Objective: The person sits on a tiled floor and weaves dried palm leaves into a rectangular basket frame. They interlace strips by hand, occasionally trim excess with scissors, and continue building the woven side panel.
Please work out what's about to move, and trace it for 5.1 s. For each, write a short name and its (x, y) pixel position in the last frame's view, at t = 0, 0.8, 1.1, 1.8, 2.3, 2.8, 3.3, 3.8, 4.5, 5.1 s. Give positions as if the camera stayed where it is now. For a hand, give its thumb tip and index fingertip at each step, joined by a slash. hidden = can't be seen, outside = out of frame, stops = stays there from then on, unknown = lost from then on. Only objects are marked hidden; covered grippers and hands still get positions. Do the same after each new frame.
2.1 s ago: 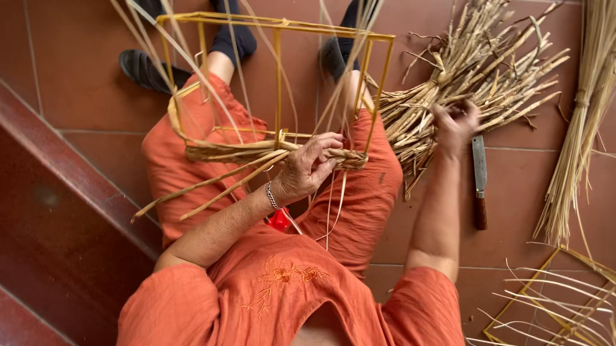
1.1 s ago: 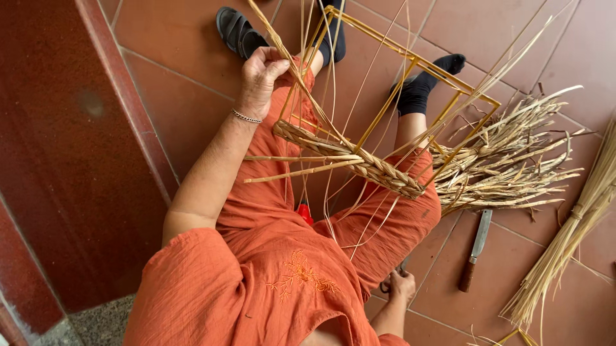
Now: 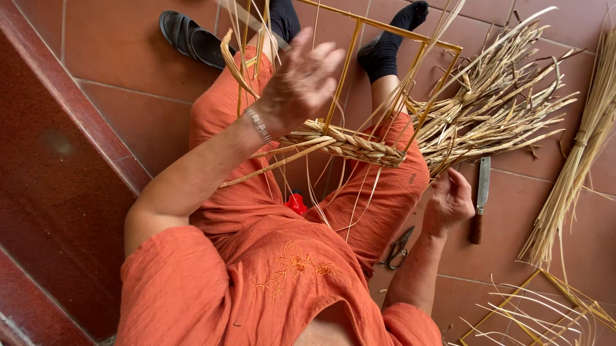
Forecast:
yellow wire basket frame with woven panel: (337, 115) (340, 116) (340, 116) (341, 113) (340, 118) (333, 116) (332, 115) (351, 102) (336, 117) (288, 98)
left hand: (322, 81)/(319, 86) (303, 129)/(300, 128) (294, 137)/(295, 134) (296, 137)/(297, 134) (290, 141)/(291, 133) (246, 139)/(239, 123) (285, 131)/(289, 127) (322, 110)/(316, 108) (272, 131)/(264, 125) (236, 121)/(232, 121)
right hand: (446, 175)/(449, 172) (355, 113)/(361, 100) (340, 103)/(348, 103) (370, 27)/(365, 43) (331, 120)/(342, 98) (325, 128)/(331, 118) (322, 140)/(319, 124) (332, 127)/(332, 123) (311, 125)/(313, 126) (447, 147)/(448, 145)

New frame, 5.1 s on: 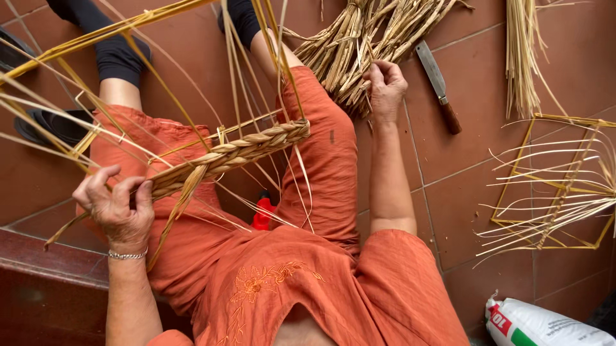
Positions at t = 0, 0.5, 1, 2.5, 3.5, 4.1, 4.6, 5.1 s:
bundle of dried palm leaves: (399, 34) (399, 34) (399, 34) (399, 34) (399, 34) (405, 68) (392, 88) (402, 70)
dried palm leaf strip: hidden hidden (365, 68) (321, 106) (308, 103) (311, 104) (313, 111) (308, 110)
left hand: (149, 181)/(144, 185) (142, 187)/(135, 191) (139, 187)/(133, 191) (305, 131)/(310, 124) (315, 154)/(321, 141) (329, 149)/(334, 142) (304, 151)/(310, 146) (290, 155)/(295, 149)
right hand: (369, 65)/(368, 61) (339, 82)/(342, 91) (358, 95)/(356, 95) (331, 172)/(330, 166) (371, 112)/(377, 115) (386, 142)/(382, 136) (385, 114)/(377, 126) (368, 92)/(403, 83)

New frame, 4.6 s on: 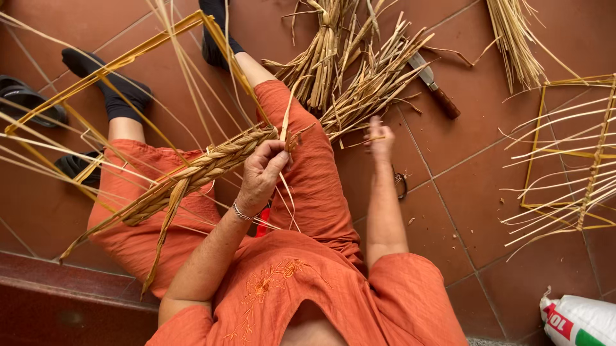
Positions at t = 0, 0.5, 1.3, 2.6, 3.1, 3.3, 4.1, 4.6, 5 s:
yellow wire basket frame with woven panel: (168, 139) (168, 139) (168, 139) (168, 139) (168, 139) (168, 139) (211, 140) (205, 133) (211, 129)
bundle of dried palm leaves: (377, 85) (379, 65) (371, 46) stops
dried palm leaf strip: (287, 115) (284, 116) (286, 114) (279, 126) (193, 182) (176, 187) outside (136, 212) (140, 207)
dried palm leaf strip: hidden hidden (406, 76) (313, 113) (199, 182) (182, 187) outside (140, 214) (145, 210)
left hand: (284, 155)/(290, 149) (273, 161)/(278, 154) (279, 160)/(283, 151) (304, 155)/(312, 141) (91, 169)/(105, 163) (53, 187)/(65, 184) outside (193, 170)/(188, 171) (216, 162)/(210, 161)
right hand: (373, 110)/(372, 124) (354, 92)/(389, 77) (366, 114)/(366, 119) (313, 144)/(316, 124) (221, 180)/(227, 176) (231, 181)/(237, 176) (242, 166)/(236, 161) (213, 156)/(205, 152) (221, 165)/(217, 165)

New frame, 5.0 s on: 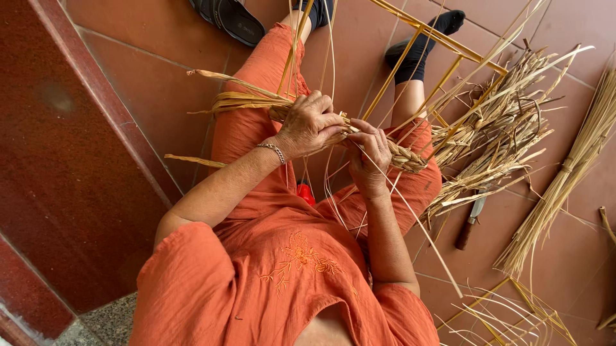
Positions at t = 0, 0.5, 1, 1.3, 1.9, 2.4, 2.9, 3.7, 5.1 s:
left hand: (343, 131)/(340, 126) (313, 159)/(307, 137) (298, 114)/(296, 107) (325, 157)/(331, 148) (298, 110)/(313, 112) (297, 112)/(292, 115) (289, 140)/(289, 134) (313, 132)/(317, 123) (283, 121)/(274, 121)
right hand: (348, 138)/(352, 138) (345, 114)/(353, 104) (328, 135)/(333, 123) (341, 121)/(345, 119) (332, 117)/(337, 109) (329, 114)/(334, 119) (324, 111)/(324, 103) (328, 116)/(330, 110) (327, 108)/(330, 111)

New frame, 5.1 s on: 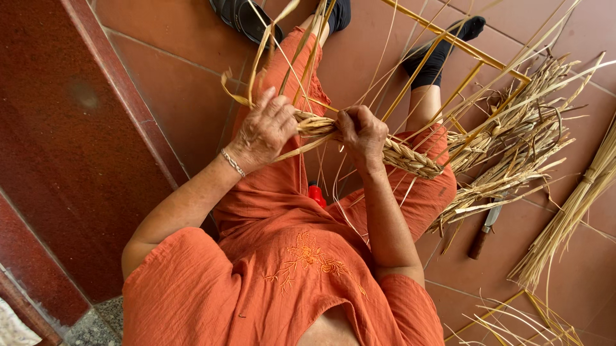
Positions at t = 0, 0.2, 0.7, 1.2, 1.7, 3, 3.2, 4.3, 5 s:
left hand: (298, 123)/(289, 123) (290, 127)/(279, 129) (212, 99)/(230, 86) (305, 122)/(303, 114) (325, 98)/(314, 95) (277, 97)/(268, 72) (271, 82)/(275, 46) (297, 143)/(287, 108) (310, 120)/(311, 112)
right hand: (342, 111)/(345, 114) (342, 110)/(344, 115) (338, 105)/(353, 94) (327, 133)/(327, 114) (332, 117)/(335, 113) (324, 109)/(325, 107) (322, 114)/(319, 106) (324, 103)/(344, 89) (324, 109)/(324, 106)

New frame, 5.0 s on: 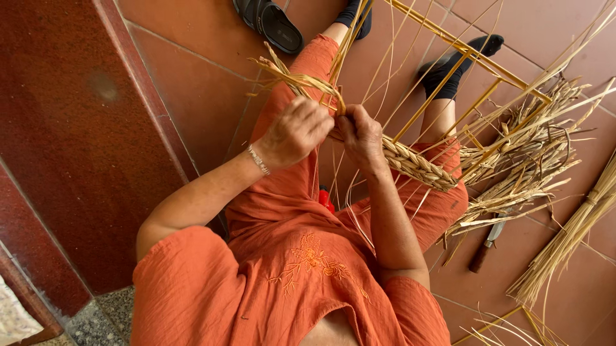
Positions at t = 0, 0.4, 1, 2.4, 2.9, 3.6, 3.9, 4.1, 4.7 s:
yellow wire basket frame with woven panel: (399, 120) (403, 119) (400, 119) (399, 122) (408, 122) (398, 124) (385, 129) (388, 127) (379, 132)
left hand: (328, 126)/(329, 118) (338, 89)/(333, 89) (317, 110)/(327, 86) (296, 104)/(289, 101) (326, 92)/(333, 79) (300, 73)/(300, 83) (229, 55)/(237, 64) (278, 80)/(279, 64) (286, 96)/(288, 106)
right hand: (341, 116)/(342, 113) (340, 119)/(340, 115) (326, 121)/(330, 114) (320, 125)/(323, 108) (339, 100)/(348, 93) (465, 170)/(465, 164) (475, 202)/(475, 195) (448, 178)/(450, 171) (447, 175)/(438, 180)

